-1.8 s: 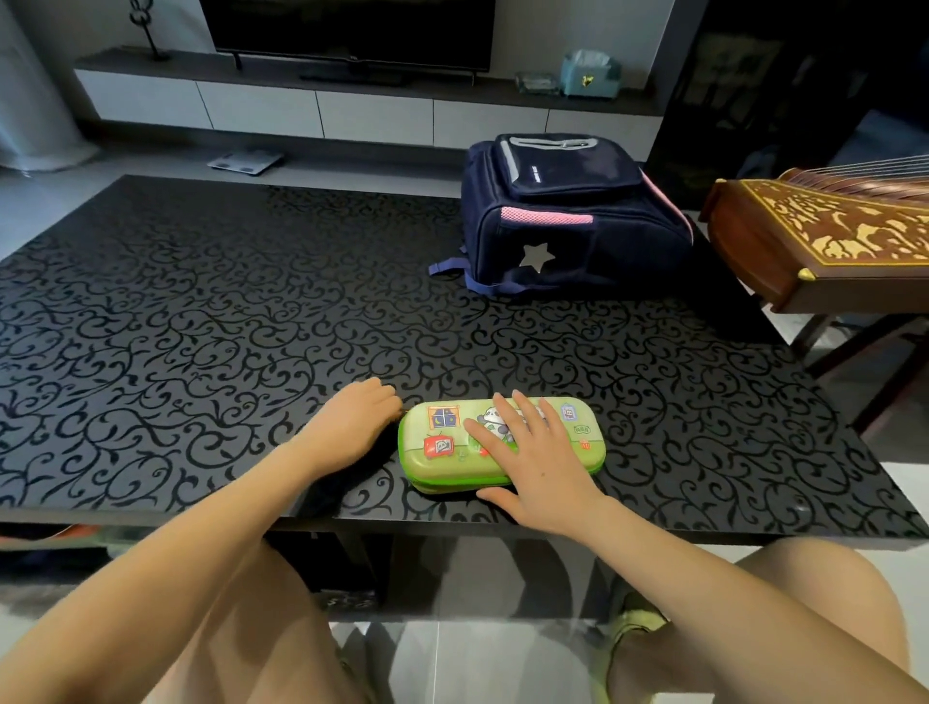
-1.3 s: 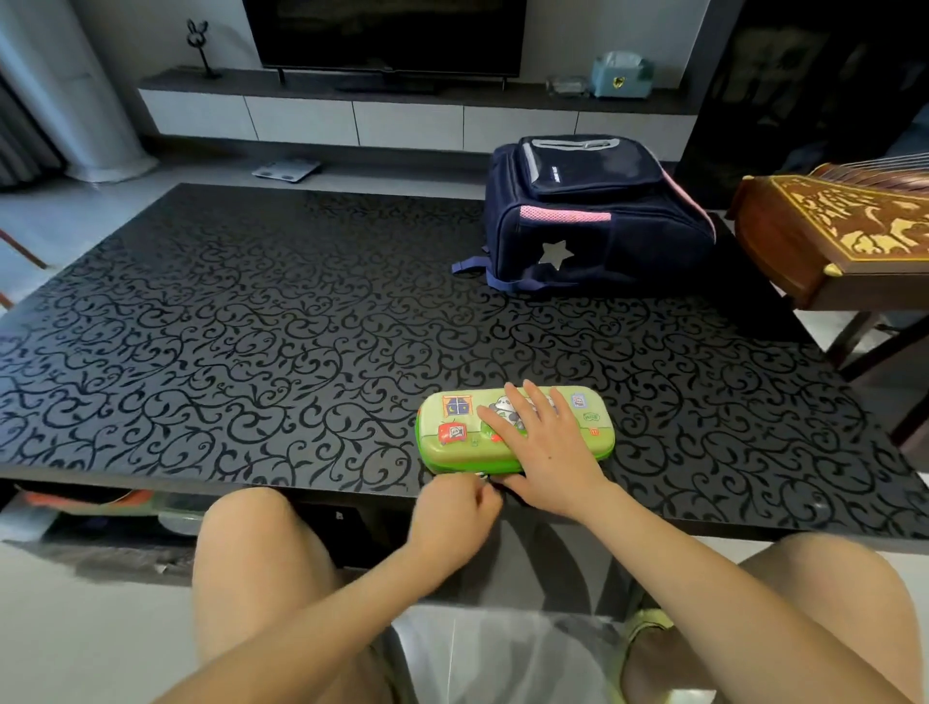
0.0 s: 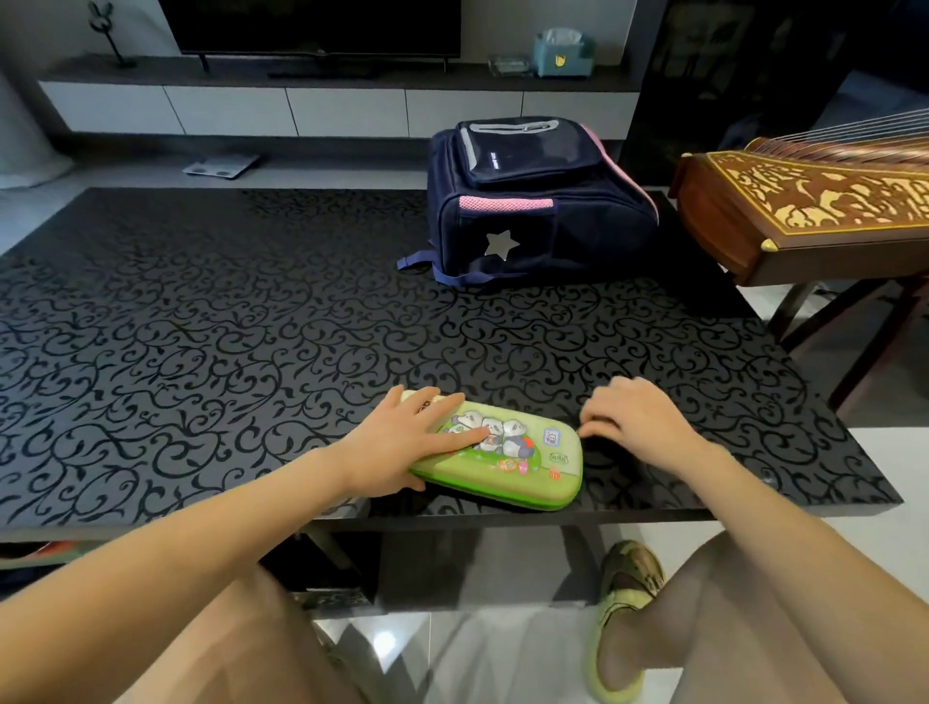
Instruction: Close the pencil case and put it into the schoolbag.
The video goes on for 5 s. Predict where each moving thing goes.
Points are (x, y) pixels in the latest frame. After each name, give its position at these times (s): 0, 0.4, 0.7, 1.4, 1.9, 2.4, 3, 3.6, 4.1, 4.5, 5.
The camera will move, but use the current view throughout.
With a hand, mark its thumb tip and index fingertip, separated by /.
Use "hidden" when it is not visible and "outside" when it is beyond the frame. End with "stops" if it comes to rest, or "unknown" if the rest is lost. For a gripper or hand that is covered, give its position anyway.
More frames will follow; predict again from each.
green cartoon pencil case: (491, 450) (484, 438) (502, 423) (698, 349) (699, 337) (706, 337) (702, 344) stops
navy and pink schoolbag: (536, 202) (536, 202) (536, 202) (538, 204) (515, 212) (517, 268) (483, 305) (484, 304) (478, 305) (490, 309) (478, 318)
left hand: (426, 480)/(488, 423) (414, 424)/(485, 395) (452, 389)/(488, 361) (598, 232)/(620, 194) (605, 227)/(621, 203) (441, 336)/(455, 339) (415, 343)/(362, 292) (402, 357)/(368, 303) (335, 351)/(368, 333) (305, 332)/(370, 347) (374, 371)/(366, 334)
right hand: (574, 428)/(589, 427) (488, 438)/(496, 380) (508, 470)/(523, 393) (673, 366)/(684, 328) (674, 358)/(685, 319) (684, 351)/(698, 323) (568, 442)/(577, 433) (605, 293)/(607, 286) (368, 369)/(360, 344) (399, 490)/(395, 505) (480, 379)/(538, 427)

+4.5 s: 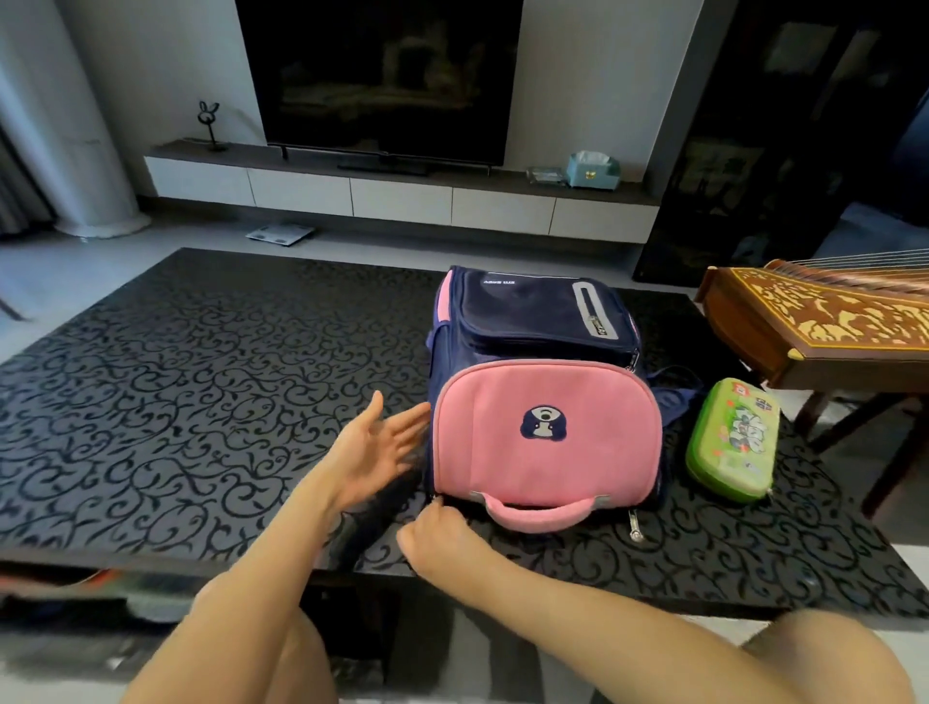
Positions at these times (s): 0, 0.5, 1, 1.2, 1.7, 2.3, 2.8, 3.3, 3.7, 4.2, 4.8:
green cartoon pencil case: (734, 438) (734, 438) (741, 436) (742, 431) (733, 424) (547, 432) (544, 419) (544, 419) hidden hidden hidden
navy and pink schoolbag: (543, 388) (540, 396) (542, 391) (547, 382) (549, 385) (568, 380) (558, 385) (560, 393) (565, 378) (572, 381) (571, 384)
left hand: (383, 392)/(434, 411) (438, 434)/(432, 399) (437, 383)/(433, 377) (443, 361)/(440, 359) (442, 370)/(441, 357) (461, 361)/(466, 338) (421, 459)/(436, 430) (446, 501)/(451, 497) (451, 476)/(461, 493) (460, 448)/(450, 430) (472, 465)/(469, 410)
right hand: (449, 553)/(446, 567) (554, 450)/(607, 499) (686, 467)/(765, 451) (686, 460)/(763, 445) (766, 465)/(773, 430) (526, 466)/(556, 428) (606, 438)/(602, 436) (710, 561)/(681, 546) (597, 407)/(605, 369) (473, 473)/(485, 464) (502, 334)/(508, 335)

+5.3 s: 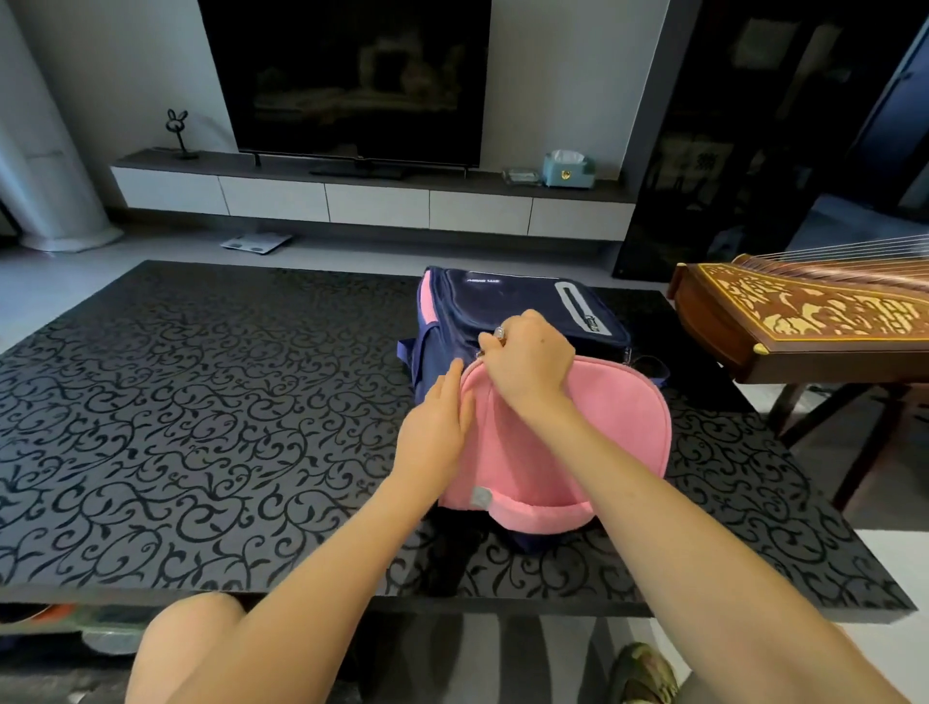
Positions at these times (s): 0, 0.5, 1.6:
navy and pink schoolbag: (531, 392) (528, 390) (627, 307)
left hand: (478, 389)/(460, 356) (437, 388)/(424, 406) (561, 352)/(573, 290)
right hand: (494, 325)/(504, 337) (659, 489)/(661, 510) (741, 300)/(741, 266)

